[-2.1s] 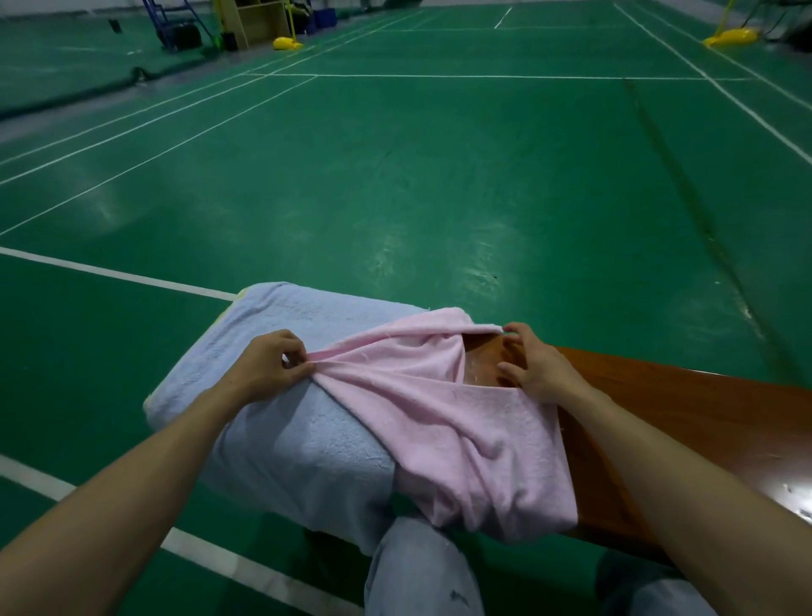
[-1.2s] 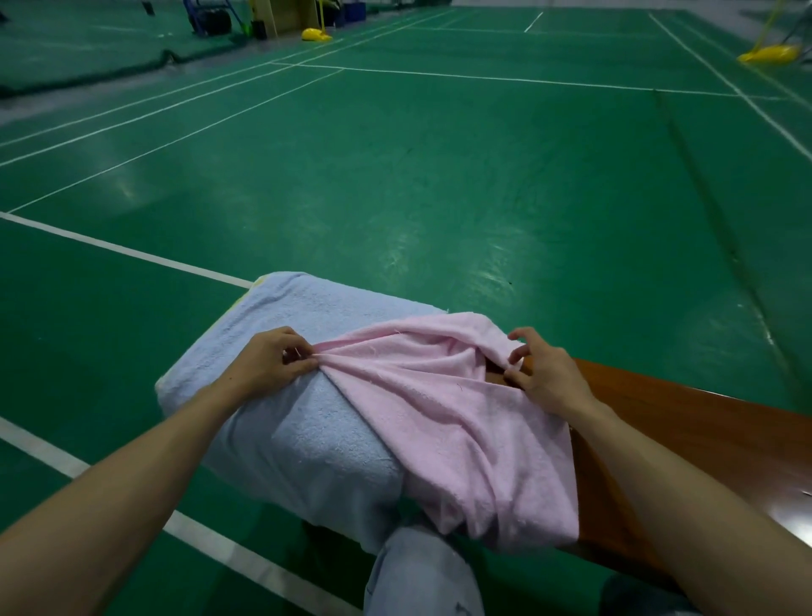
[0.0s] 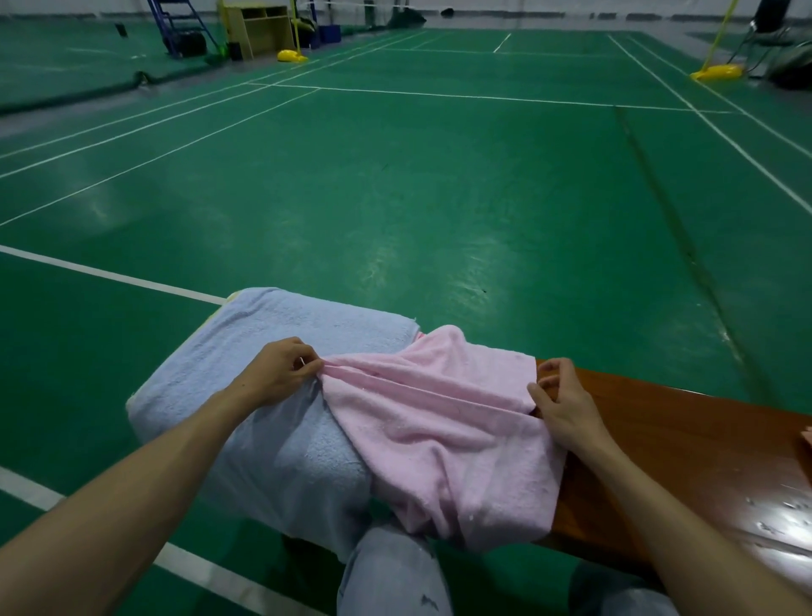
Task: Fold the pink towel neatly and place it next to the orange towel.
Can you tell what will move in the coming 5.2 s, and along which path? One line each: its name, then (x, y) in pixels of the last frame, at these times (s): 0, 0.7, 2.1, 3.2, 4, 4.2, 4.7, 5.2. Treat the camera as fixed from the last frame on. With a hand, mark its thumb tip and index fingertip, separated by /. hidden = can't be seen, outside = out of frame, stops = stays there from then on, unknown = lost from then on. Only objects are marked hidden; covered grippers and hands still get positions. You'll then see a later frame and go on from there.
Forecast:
pink towel: (447, 429) (445, 429) (439, 429) (445, 428) (446, 429) (444, 428) (456, 434) (508, 439)
left hand: (319, 359)/(315, 367) (325, 373)/(334, 375) (317, 373)/(317, 371) (324, 372)/(323, 366) (321, 372)/(321, 366) (316, 367)/(317, 362) (320, 358)/(322, 348) (421, 338)/(425, 326)
right hand: (527, 381)/(538, 371) (504, 418)/(503, 397) (512, 435)/(505, 410) (537, 431)/(531, 426) (531, 458)/(524, 428) (536, 464)/(526, 432) (567, 414)/(565, 398) (664, 382)/(678, 364)

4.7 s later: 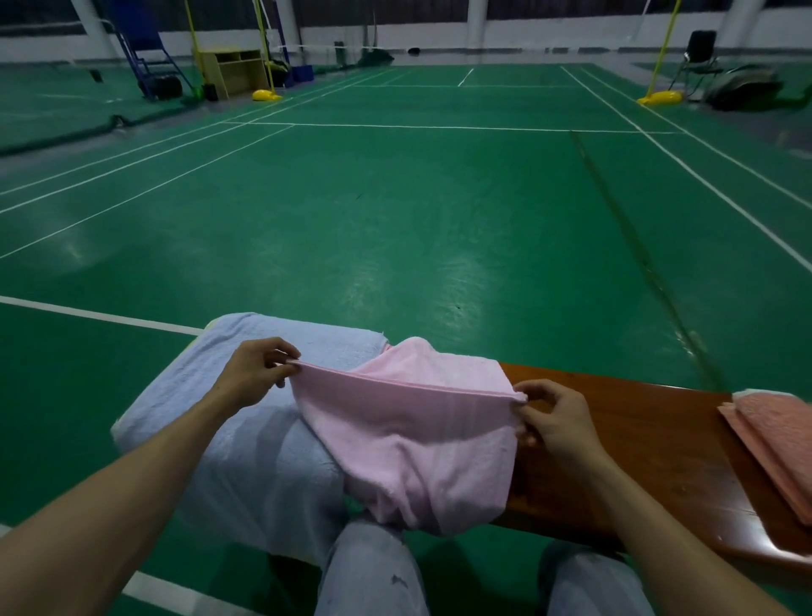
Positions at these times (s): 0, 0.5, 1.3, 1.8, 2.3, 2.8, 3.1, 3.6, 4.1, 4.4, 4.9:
pink towel: (419, 429) (463, 430) (527, 322) (500, 349) (503, 371) (503, 416) (506, 449) (498, 425) (498, 430) (505, 435) (505, 435)
left hand: (294, 371)/(296, 362) (384, 346)/(386, 335) (440, 263)/(436, 258) (412, 325)/(411, 316) (393, 365)/(394, 354) (382, 399)/(388, 392) (390, 394)/(389, 388) (408, 347)/(401, 342) (413, 356)/(404, 349) (450, 353)/(452, 342) (602, 380)/(600, 369)
right hand: (514, 404)/(512, 390) (593, 369)/(602, 352) (608, 267)/(622, 255) (595, 347)/(602, 338) (625, 392)/(634, 383) (642, 441)/(649, 435) (644, 436)/(658, 425) (605, 391)/(617, 381) (591, 389)/(610, 382) (615, 399)/(628, 391) (588, 430)/(617, 417)

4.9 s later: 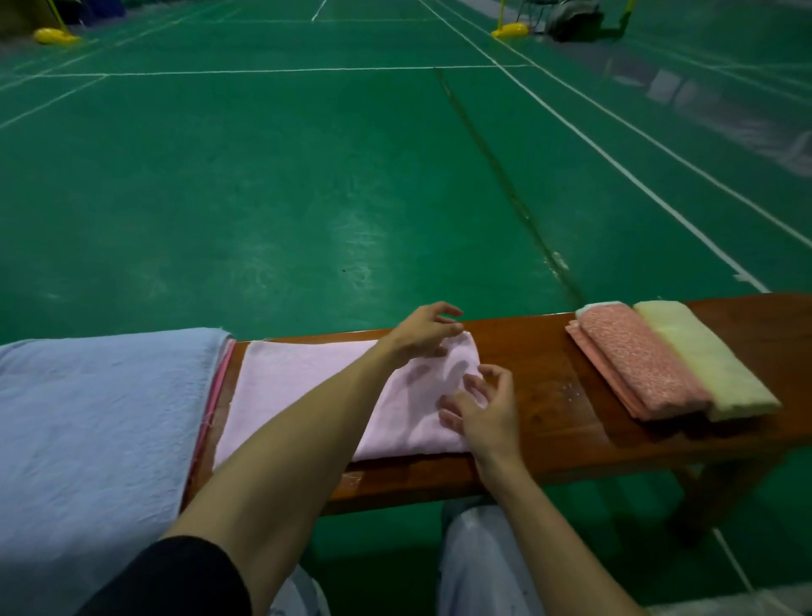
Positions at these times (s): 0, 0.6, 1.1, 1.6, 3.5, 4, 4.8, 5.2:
pink towel: (387, 409) (387, 409) (374, 405) (324, 398) (340, 401) (351, 402) (393, 410) (393, 411)
left hand: (460, 328)/(459, 315) (470, 346)/(469, 321) (432, 340)/(434, 307) (342, 338)/(342, 320) (314, 414)/(330, 347) unknown
right hand: (448, 385)/(474, 363) (449, 391)/(475, 365) (471, 400)/(504, 379) (348, 422)/(374, 394) (316, 417)/(338, 358) (305, 410)/(360, 346) (389, 465)/(393, 358) (403, 455)/(406, 359)

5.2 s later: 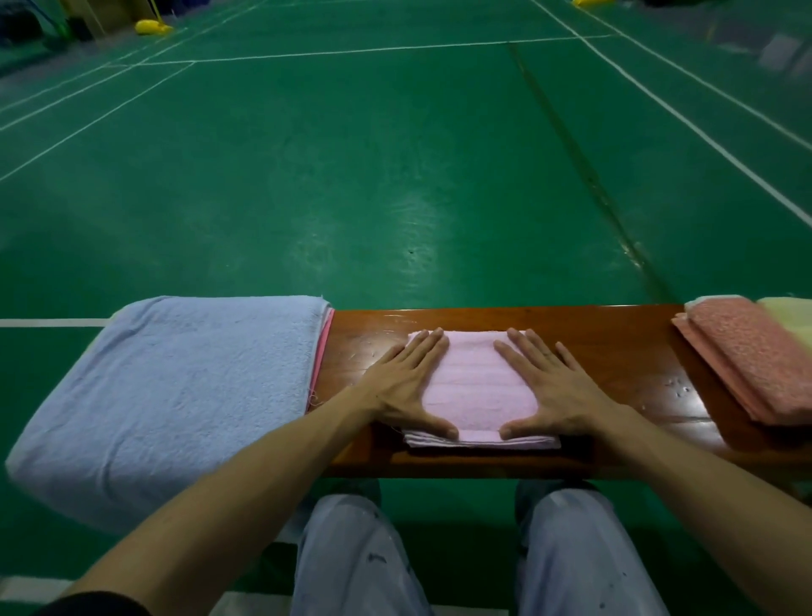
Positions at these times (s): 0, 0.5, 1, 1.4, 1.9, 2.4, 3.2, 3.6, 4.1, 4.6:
pink towel: (477, 389) (479, 390) (479, 388) (486, 387) (491, 400) (495, 416) (497, 421) (496, 426) (522, 392) (643, 362)
left hand: (454, 431)/(446, 333) (439, 311)/(429, 317) (434, 325)/(431, 325) (439, 320)/(431, 323) (440, 351)/(430, 339) (445, 405)/(447, 381) (494, 410)/(474, 376) (464, 423)/(460, 383) (481, 382)/(488, 335) (590, 336)/(587, 324)
right hand: (501, 429)/(499, 338) (496, 316)/(514, 299) (509, 320)/(525, 313) (520, 324)/(536, 308) (539, 348)/(559, 330) (546, 390)/(561, 352) (477, 403)/(486, 374) (522, 430)/(497, 376) (544, 411)/(543, 376) (632, 384)/(643, 370)

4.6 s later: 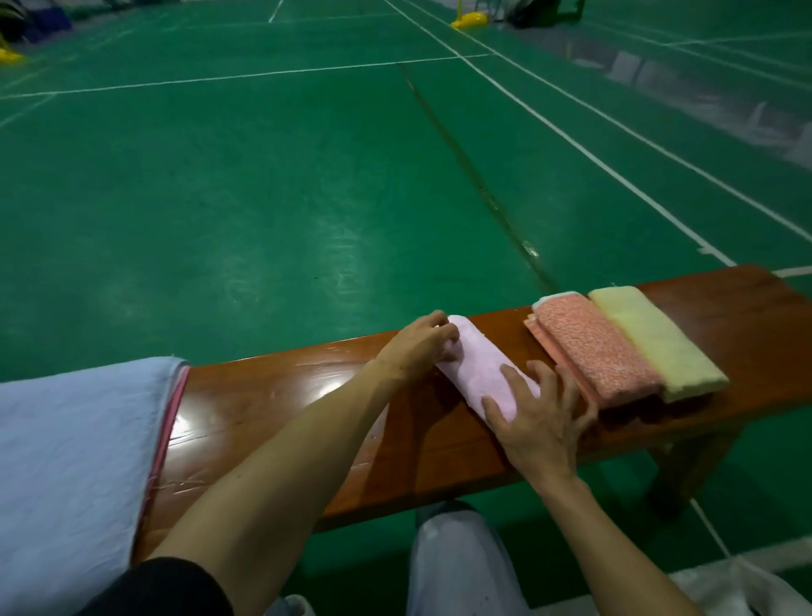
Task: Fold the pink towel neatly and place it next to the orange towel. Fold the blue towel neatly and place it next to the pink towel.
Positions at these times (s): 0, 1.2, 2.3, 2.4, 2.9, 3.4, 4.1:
pink towel: (488, 375) (532, 357) (541, 363) stops
light blue towel: (70, 476) (70, 476) (70, 476) (70, 476) (70, 476) (104, 479) (81, 491)
left hand: (454, 351)/(452, 339) (503, 347)/(510, 318) (155, 477)/(139, 417) (150, 479)/(138, 420) (141, 484)/(131, 432) (135, 474)/(129, 431) (123, 453)/(126, 434)
right hand: (489, 395)/(503, 376) (525, 369)/(560, 340) (123, 490)/(174, 448) (111, 496)/(167, 450) (123, 511)/(154, 453) (104, 503)/(141, 443) (123, 482)/(147, 440)

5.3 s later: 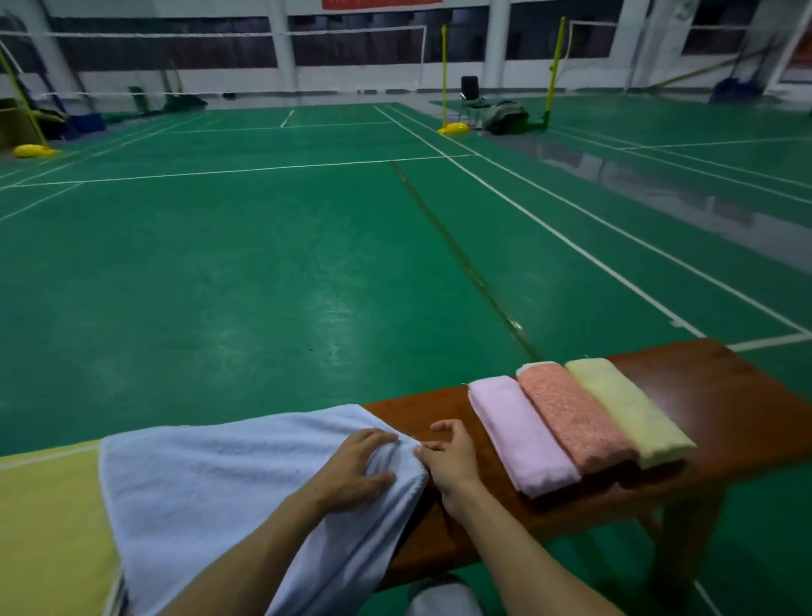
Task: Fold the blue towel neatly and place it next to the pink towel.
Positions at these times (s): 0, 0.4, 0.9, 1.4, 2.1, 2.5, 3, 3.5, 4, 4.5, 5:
light blue towel: (260, 495) (295, 501) (290, 535) (258, 554) (235, 565) (231, 553) (231, 549) (242, 540) (247, 535) stops
left hand: (393, 468)/(397, 431) (417, 461)/(425, 420) (352, 488)/(343, 475) (272, 504)/(256, 507) (245, 532)/(227, 536) (171, 526)/(161, 537) (103, 544)/(94, 557) (94, 543)/(85, 553) (96, 540)/(89, 549) (106, 534)/(103, 541) (107, 534)/(112, 522)
right hand: (416, 454)/(428, 430) (416, 440)/(428, 424) (336, 487)/(354, 449) (312, 532)/(311, 498) (263, 523)/(260, 501) (245, 519)/(254, 507) (266, 502)/(280, 486) (276, 459)/(285, 413) (274, 452)/(274, 402) (309, 479)/(313, 434) (341, 514)/(338, 453)

